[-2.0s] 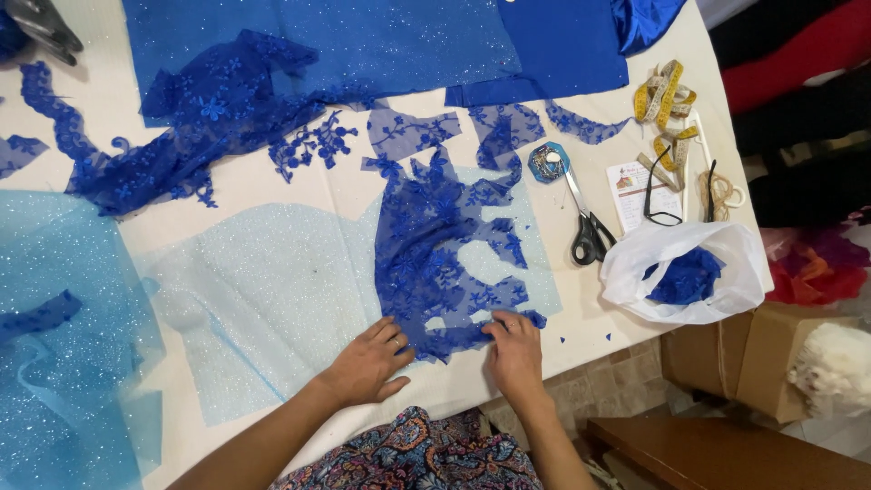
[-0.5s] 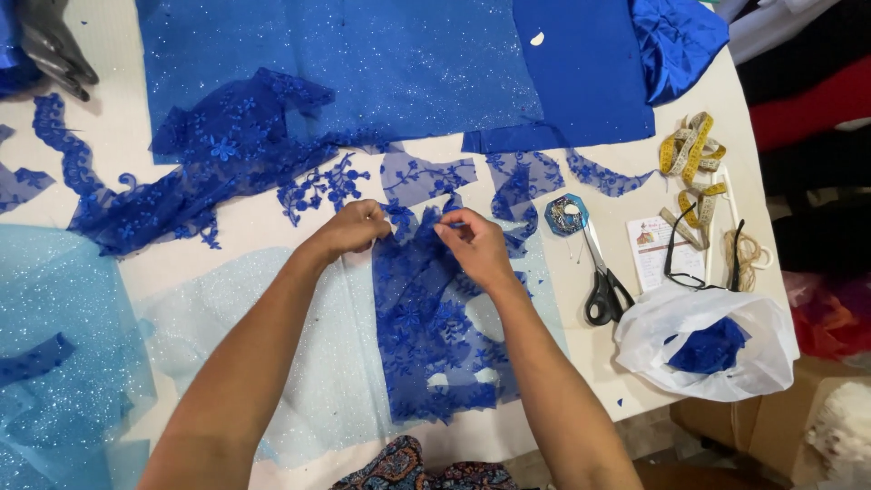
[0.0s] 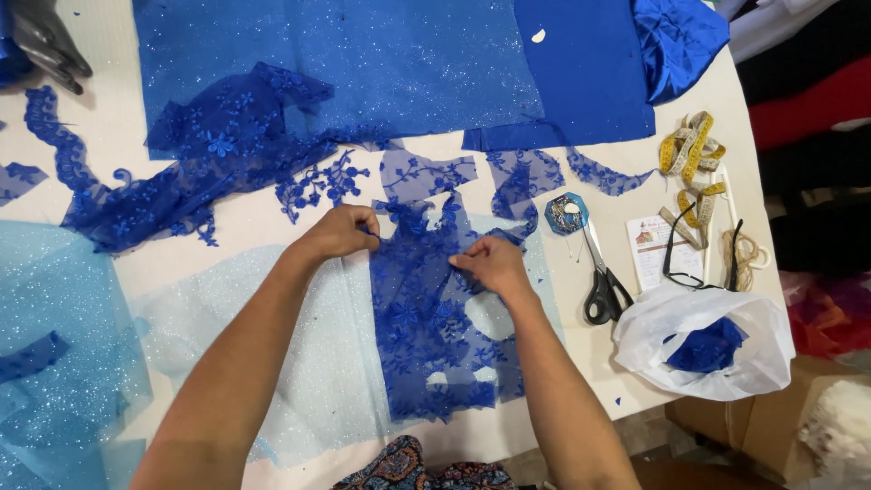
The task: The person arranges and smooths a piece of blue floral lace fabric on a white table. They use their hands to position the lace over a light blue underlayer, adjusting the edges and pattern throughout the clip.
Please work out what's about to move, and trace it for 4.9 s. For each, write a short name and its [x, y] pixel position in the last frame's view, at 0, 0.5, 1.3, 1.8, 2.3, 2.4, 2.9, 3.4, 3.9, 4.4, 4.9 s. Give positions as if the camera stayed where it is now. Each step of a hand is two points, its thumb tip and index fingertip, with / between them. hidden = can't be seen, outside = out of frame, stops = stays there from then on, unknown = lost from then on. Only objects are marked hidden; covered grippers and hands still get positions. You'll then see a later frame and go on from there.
left hand: [380, 243]/[380, 237] [381, 246]/[383, 239] [385, 257]/[388, 248] [376, 260]/[374, 248] [375, 260]/[375, 241] [375, 260]/[374, 243] [394, 235]/[374, 228] [404, 194]/[397, 194] [367, 223]/[373, 200] [348, 221]/[354, 216] [346, 215]/[350, 207]
right hand: [455, 264]/[469, 261] [443, 261]/[457, 255] [437, 295]/[440, 294] [458, 285]/[458, 280] [476, 287]/[479, 278] [470, 287]/[470, 275] [398, 311]/[400, 262] [397, 310]/[399, 256] stops

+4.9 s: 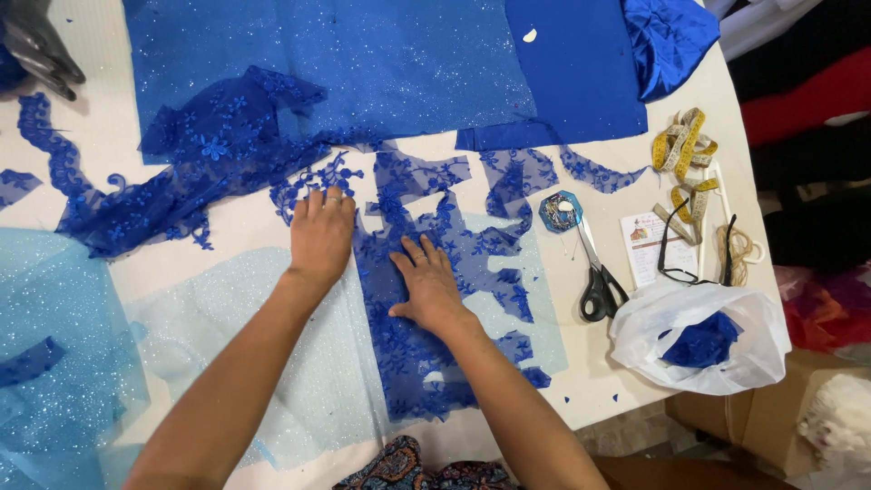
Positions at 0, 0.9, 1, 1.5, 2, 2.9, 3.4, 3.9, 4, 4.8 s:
left hand: [339, 219]/[343, 210] [420, 378]/[422, 341] [422, 382]/[427, 342] [418, 414]/[433, 349] [399, 430]/[402, 375] [405, 449]/[397, 405] [406, 438]/[391, 420] [399, 398]/[384, 360] [397, 402]/[382, 352] [396, 408]/[389, 353]
right hand: [393, 314]/[394, 257] [449, 332]/[461, 319] [451, 326]/[459, 318] [466, 328]/[471, 320] [470, 407]/[481, 391] [478, 409]/[475, 402] [476, 408]/[480, 402] [463, 344]/[475, 339] [456, 340]/[470, 336] [469, 339]/[474, 340]

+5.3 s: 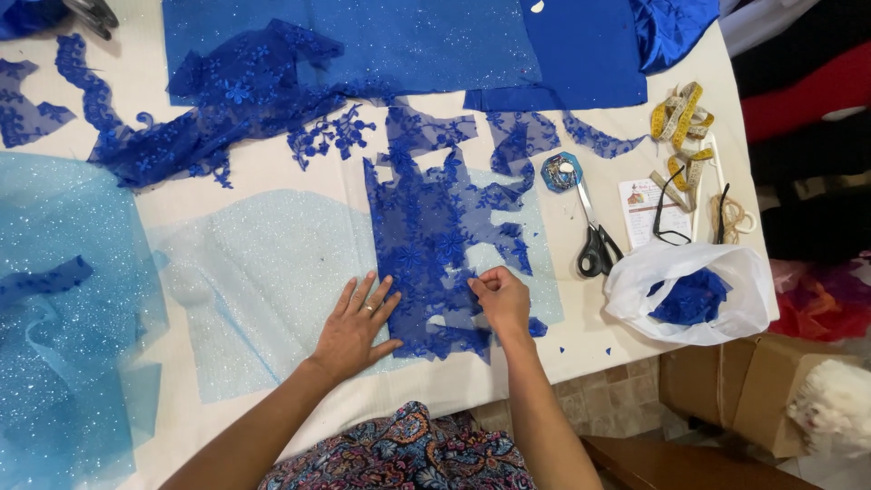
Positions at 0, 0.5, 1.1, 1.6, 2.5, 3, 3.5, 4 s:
left hand: [404, 343]/[399, 295] [405, 347]/[403, 300] [403, 348]/[405, 303] [411, 301]/[401, 238] [413, 300]/[399, 234] [408, 266]/[393, 196] [405, 260]/[381, 186] [387, 245]/[385, 206]
right hand: [474, 285]/[479, 284] [473, 288]/[478, 285] [462, 324]/[473, 319] [467, 251]/[478, 249] [469, 252]/[479, 255] [456, 196]/[468, 194] [452, 196]/[458, 197] [412, 262]/[415, 253]

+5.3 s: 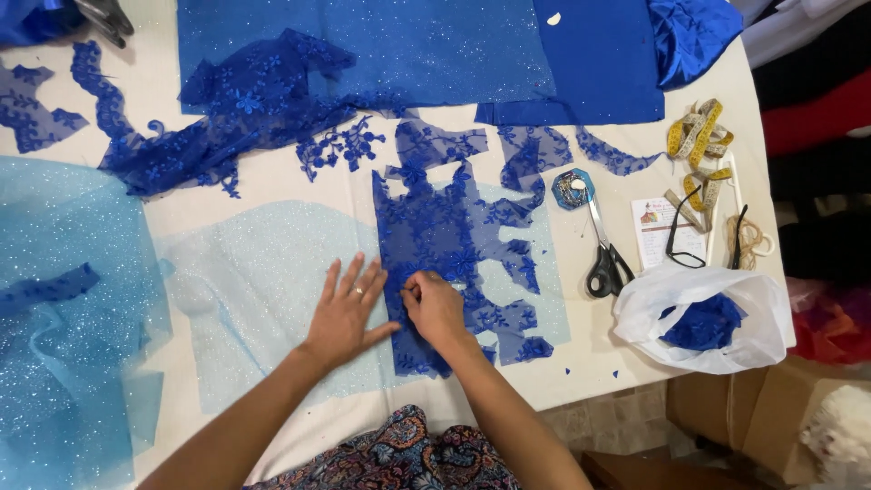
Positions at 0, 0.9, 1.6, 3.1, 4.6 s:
left hand: [408, 327]/[387, 275] [408, 371]/[398, 302] [409, 369]/[404, 303] [451, 390]/[448, 334] [375, 378]/[391, 363]
right hand: [403, 295]/[409, 291] [434, 275]/[436, 276] [460, 265]/[460, 264] [369, 261]/[368, 215] [458, 379]/[454, 358]

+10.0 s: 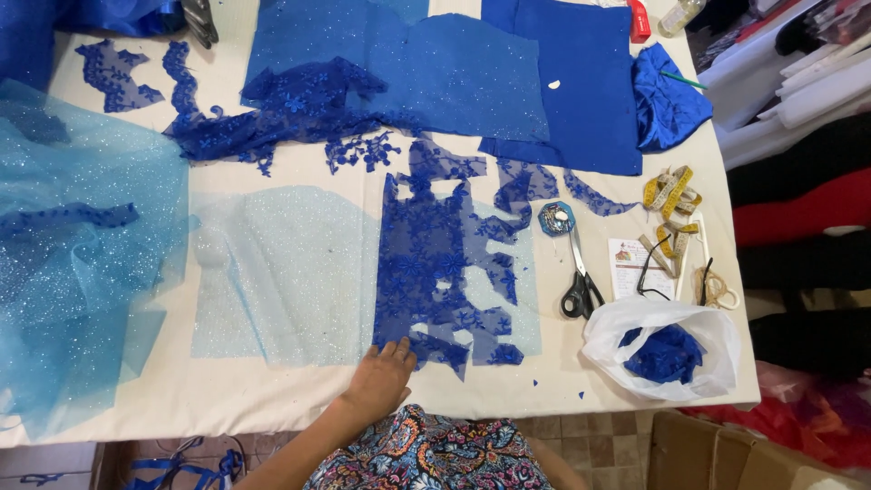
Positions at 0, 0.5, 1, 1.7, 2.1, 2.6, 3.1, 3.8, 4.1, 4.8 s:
blue floral lace piece with cut-out holes: [438, 269] [438, 269] [438, 269] [442, 270] [440, 270] [441, 269] [444, 271] [466, 268] [493, 270] [648, 240]
left hand: [409, 391]/[414, 353] [412, 387]/[414, 356] [401, 346]/[398, 334] [383, 339]/[373, 337] [386, 333]/[381, 343] [389, 307]/[377, 307] [375, 212]/[399, 212] [409, 197]/[407, 200] [485, 181]/[485, 182] [649, 108]/[650, 115]

